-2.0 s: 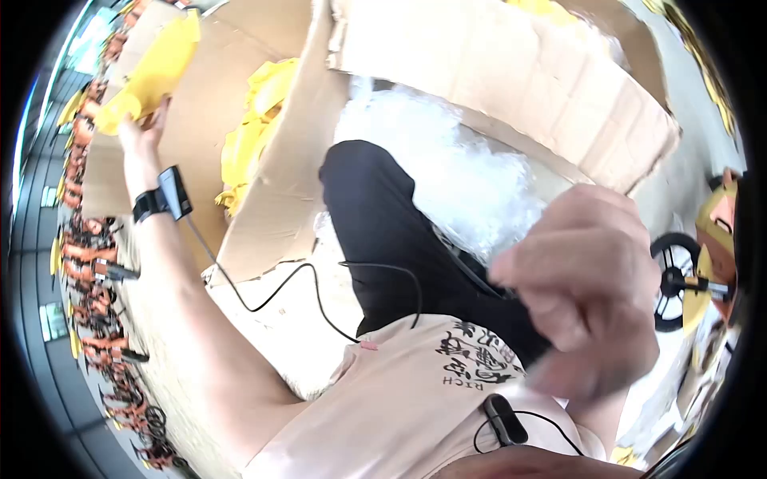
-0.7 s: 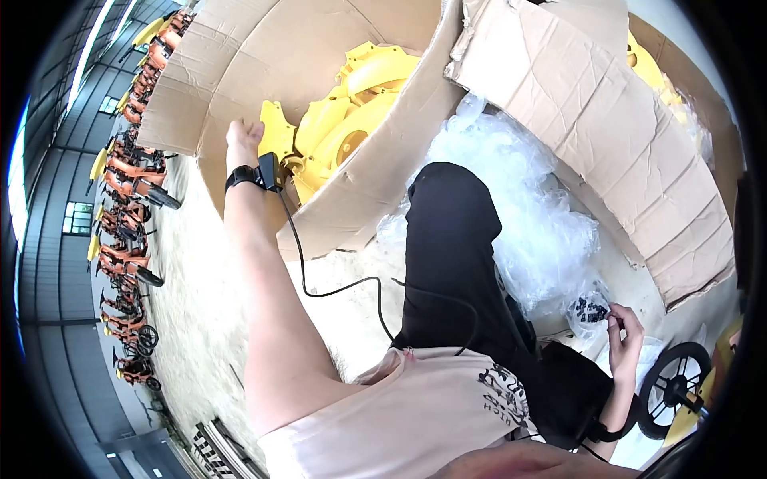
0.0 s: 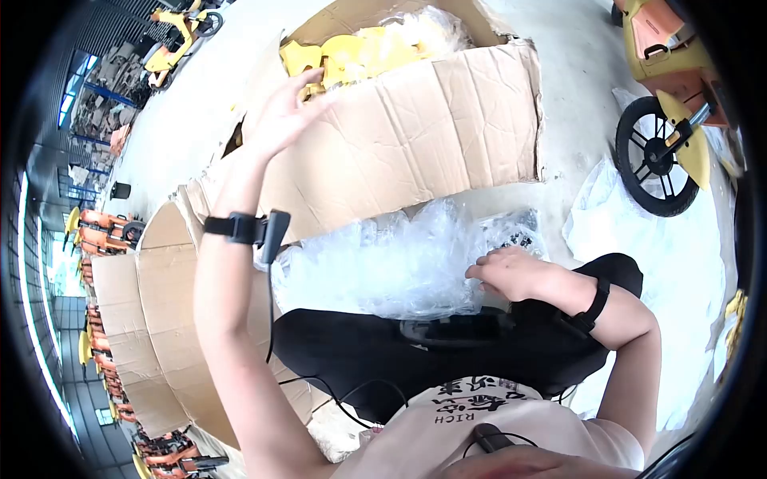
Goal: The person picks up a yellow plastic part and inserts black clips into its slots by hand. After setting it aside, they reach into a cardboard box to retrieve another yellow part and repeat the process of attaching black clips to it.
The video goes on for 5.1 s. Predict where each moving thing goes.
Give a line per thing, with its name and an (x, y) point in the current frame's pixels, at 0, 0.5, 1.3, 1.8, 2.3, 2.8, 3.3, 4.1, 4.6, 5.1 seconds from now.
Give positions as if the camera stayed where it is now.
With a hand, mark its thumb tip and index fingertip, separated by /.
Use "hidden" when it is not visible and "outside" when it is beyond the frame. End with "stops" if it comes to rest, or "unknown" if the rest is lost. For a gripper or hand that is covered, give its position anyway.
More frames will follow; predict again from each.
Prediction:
yellow plastic panel: hidden (431, 101) (431, 101) (408, 80) (334, 59) (413, 300) (420, 237) (334, 272) (333, 280) (346, 283)
cardboard box: (395, 126) (372, 136) (387, 137) (395, 145) (435, 186) stops
left hand: (328, 97)/(318, 75) (391, 192)/(368, 179) (430, 141)/(411, 125) (404, 87)/(377, 74) (293, 229)/(230, 214) (386, 321)/(348, 264) (423, 302)/(417, 265) (306, 370)/(307, 361) (299, 378)/(300, 369) (305, 362)/(308, 353)
right hand: (485, 284)/(475, 274) (513, 153)/(513, 94) (483, 175)/(479, 149) (500, 162)/(487, 135) (511, 175)/(527, 104) (455, 331)/(447, 288) (440, 303)/(419, 274) (507, 249)/(511, 233) (507, 239)/(510, 218) (501, 244)/(498, 227)

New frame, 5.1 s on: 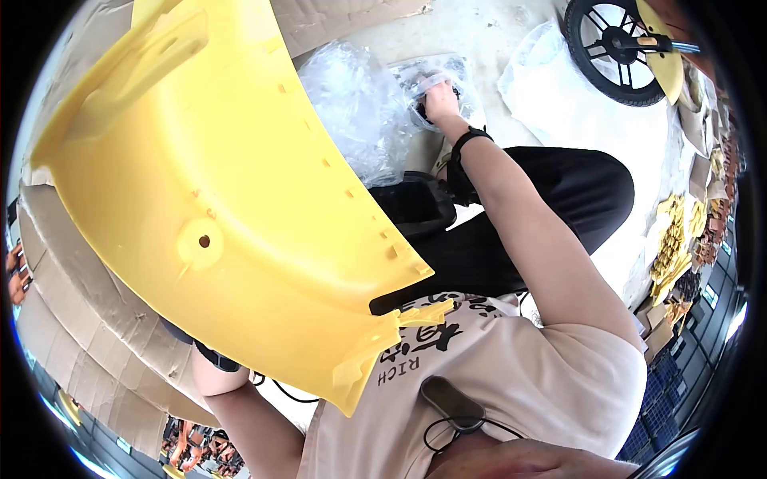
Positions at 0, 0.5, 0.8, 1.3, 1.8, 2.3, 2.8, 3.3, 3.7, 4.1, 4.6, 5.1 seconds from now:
yellow plastic panel: (222, 192) (230, 183) (236, 177) (234, 176) (235, 187) (268, 190) (282, 250) (301, 204) (303, 173) (310, 157) (326, 145) (334, 150)
handful of black clips: hidden hidden hidden hidden (444, 90) (442, 93) (460, 93) (523, 53) (465, 83) (460, 84) (461, 84) (482, 68)
left hand: (215, 320)/(213, 302) (217, 289)/(220, 266) (227, 283)/(231, 258) (206, 282)/(216, 252) (169, 271)/(194, 227) (159, 225)/(229, 168) (132, 276)/(200, 219) (178, 260)/(233, 164) (204, 198)/(252, 155) (247, 211)/(271, 146) (314, 172)/(264, 103) (319, 179)/(270, 107)
right hand: (421, 96)/(416, 75) (430, 89)/(429, 84) (430, 87)/(432, 85) (443, 66)/(440, 66) (447, 65)/(445, 66) (440, 63)/(446, 70) (437, 92)/(444, 99) (517, 7)/outside (458, 41)/(386, 43) (438, 38)/(406, 68) (441, 43)/(409, 68) (444, 59)/(417, 75)

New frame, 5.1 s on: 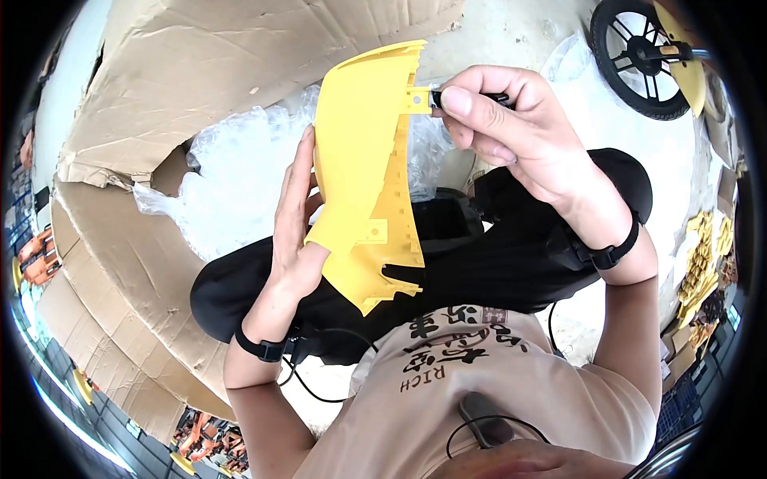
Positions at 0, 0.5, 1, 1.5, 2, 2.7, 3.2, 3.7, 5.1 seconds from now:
yellow plastic panel: (363, 174) (377, 175) (355, 171) (354, 169) (356, 168) (356, 170) (340, 162) (338, 157) (344, 159)
handful of black clips: (494, 101) (484, 113) (478, 117) (480, 114) (477, 110) (470, 120) (461, 133) (453, 183) (447, 176)
black clip: (437, 98) (426, 116) (389, 84) (394, 84) (398, 84) (396, 81) (366, 64) (381, 61) hidden
black clip: hidden hidden hidden hidden hidden hidden (424, 133) (402, 170) (401, 182)
left hand: (350, 199)/(306, 130) (360, 217)/(334, 135) (352, 204)/(303, 132) (344, 199)/(300, 130) (348, 198)/(302, 129) (343, 201)/(301, 128) (330, 205)/(289, 128) (338, 190)/(278, 127) (338, 186)/(290, 128)
right hand: (457, 95)/(436, 108) (437, 112)/(435, 123) (473, 60)/(419, 94) (472, 65)/(438, 92) (470, 74)/(418, 79) (469, 84)/(436, 106) (435, 133)/(413, 128) (417, 158)/(399, 168) (413, 167)/(411, 191)

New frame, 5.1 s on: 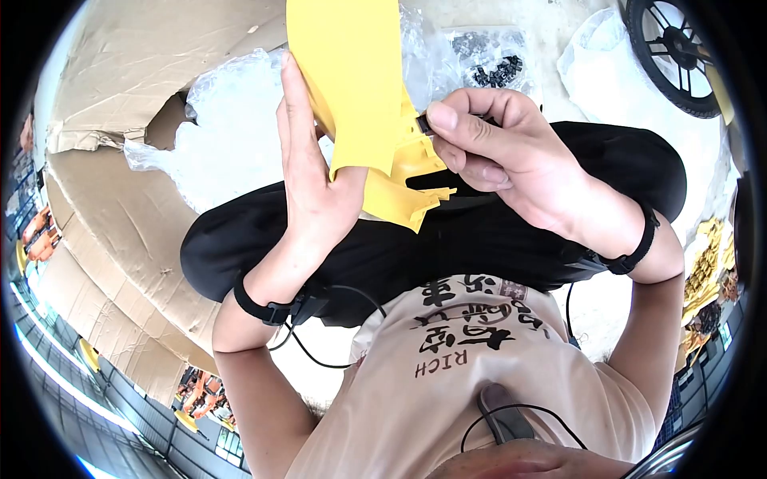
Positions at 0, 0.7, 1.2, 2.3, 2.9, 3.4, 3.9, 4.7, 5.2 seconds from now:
yellow plastic panel: (354, 96) (361, 103) (364, 103) (349, 120) (364, 143) (355, 159) (383, 163) stops
handful of black clips: (485, 122) (474, 129) (462, 129) (477, 109) (476, 124) (465, 149) (460, 142) (444, 164) (440, 172)
black clip: hidden hidden hidden hidden hidden hidden (354, 39) (359, 43) (377, 43)
black clip: (425, 123) (408, 138) (403, 142) (367, 102) (315, 66) (320, 58) (349, 71) (353, 79) (364, 79)
black clip: hidden hidden hidden hidden (450, 105) (427, 136) (410, 162) (388, 182) (385, 191)
left hand: (346, 129)/(287, 59) (353, 138)/(297, 63) (351, 143)/(300, 62) (330, 142)/(282, 71) (319, 127)/(335, 104) (299, 105)/(331, 97) (323, 110)/(363, 112) (328, 115)/(372, 116) (332, 117)/(371, 120)
right hand: (443, 106)/(437, 136) (432, 127)/(420, 151) (426, 126)/(403, 146) (462, 75)/(419, 73) (461, 91)/(414, 89) (437, 127)/(421, 129) (424, 152)/(417, 157) (399, 180)/(396, 176) (399, 183)/(391, 180)

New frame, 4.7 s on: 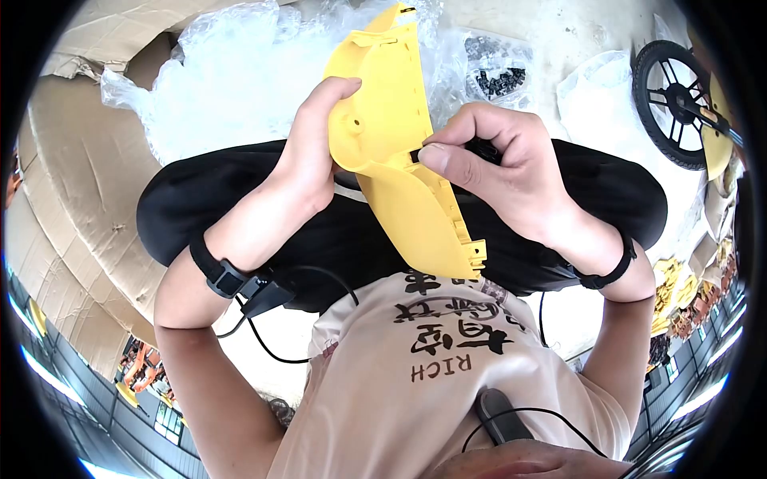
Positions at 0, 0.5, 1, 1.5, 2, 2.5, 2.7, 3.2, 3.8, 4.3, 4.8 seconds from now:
yellow plastic panel: (395, 144) (395, 140) (397, 130) (400, 134) (378, 110) (340, 85) (340, 85) (339, 85) (341, 85) (339, 82) (336, 80)
handful of black clips: (483, 150) (475, 157) (520, 114) (510, 106) (522, 106) (535, 132) (527, 130) (519, 118) (518, 125) (512, 124) (509, 133)
black clip: (407, 10) (425, 15) outside outside hidden hidden hidden hidden hidden hidden hidden
black clip: (388, 43) (399, 47) (384, 26) (391, 29) (327, 7) hidden hidden hidden hidden hidden hidden
black clip: (417, 156) (410, 165) (406, 160) (414, 172) (361, 102) (319, 77) stops
black clip: hidden hidden hidden hidden (494, 100) (481, 108) (478, 107) (469, 115) (468, 117) (462, 116) (454, 122)
left hand: (354, 71)/(391, 87) (358, 75)/(388, 92) (354, 62)/(385, 72) (355, 63)/(386, 76) (309, 49)/(348, 62) (253, 47)/(286, 41) unknown
right hand: (433, 156)/(425, 151) (431, 159)/(417, 155) (529, 72)/(460, 62) (515, 77)/(461, 64) (509, 95)/(473, 88) (505, 97)/(478, 103) (496, 98)/(486, 109) (487, 108)/(477, 120) (485, 111)/(477, 125) (474, 115)/(469, 125) (462, 120)/(460, 128)

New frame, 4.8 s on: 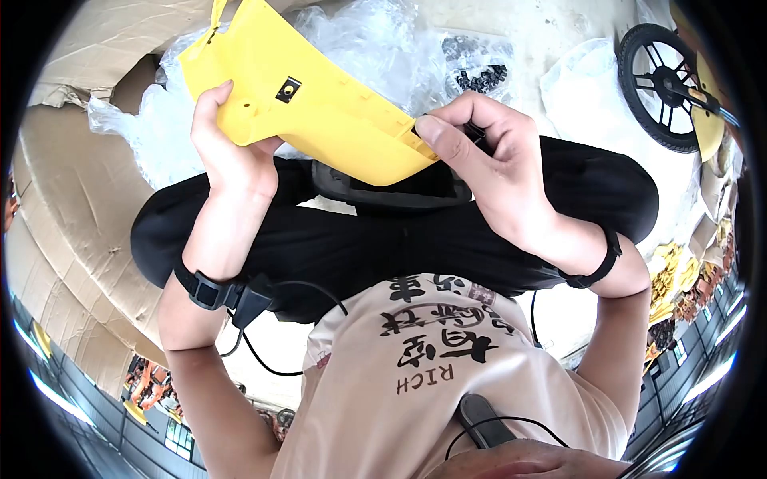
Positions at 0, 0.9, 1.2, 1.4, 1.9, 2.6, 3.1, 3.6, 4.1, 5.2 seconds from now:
yellow plastic panel: (306, 96) (312, 105) (307, 109) (313, 109) (309, 103) (248, 146) (47, 343) (125, 280) hidden hidden
handful of black clips: (476, 135) (469, 136) (466, 144) (469, 149) (478, 164) (553, 79) (540, 76) (524, 80) (524, 89) (548, 35)
black clip: hidden hidden hidden hidden outside (104, 15) hidden hidden hidden hidden
black clip: hidden (227, 42) (230, 36) (227, 38) (227, 43) (132, 124) hidden hidden hidden hidden
black clip: (289, 90) (303, 114) (296, 125) (288, 129) (289, 155) (287, 238) hidden hidden hidden hidden
black clip: (418, 129) (419, 167) (414, 182) (420, 183) (415, 215) (437, 266) hidden hidden hidden hidden
left hand: (225, 78)/(247, 67) (237, 86)/(256, 73) (237, 84)/(259, 70) (239, 87)/(265, 71) (241, 86)/(269, 66) (170, 187)/(196, 131) (58, 370)/(46, 349) (135, 307)/(137, 302) unknown
right hand: (425, 127)/(425, 135) (436, 159)/(430, 161) (432, 173)/(423, 170) (447, 165)/(431, 172) (433, 205)/(421, 195) (530, 18)/(484, 11) (509, 28)/(476, 16) (498, 26)/(463, 19) (507, 37)/(471, 27) outside

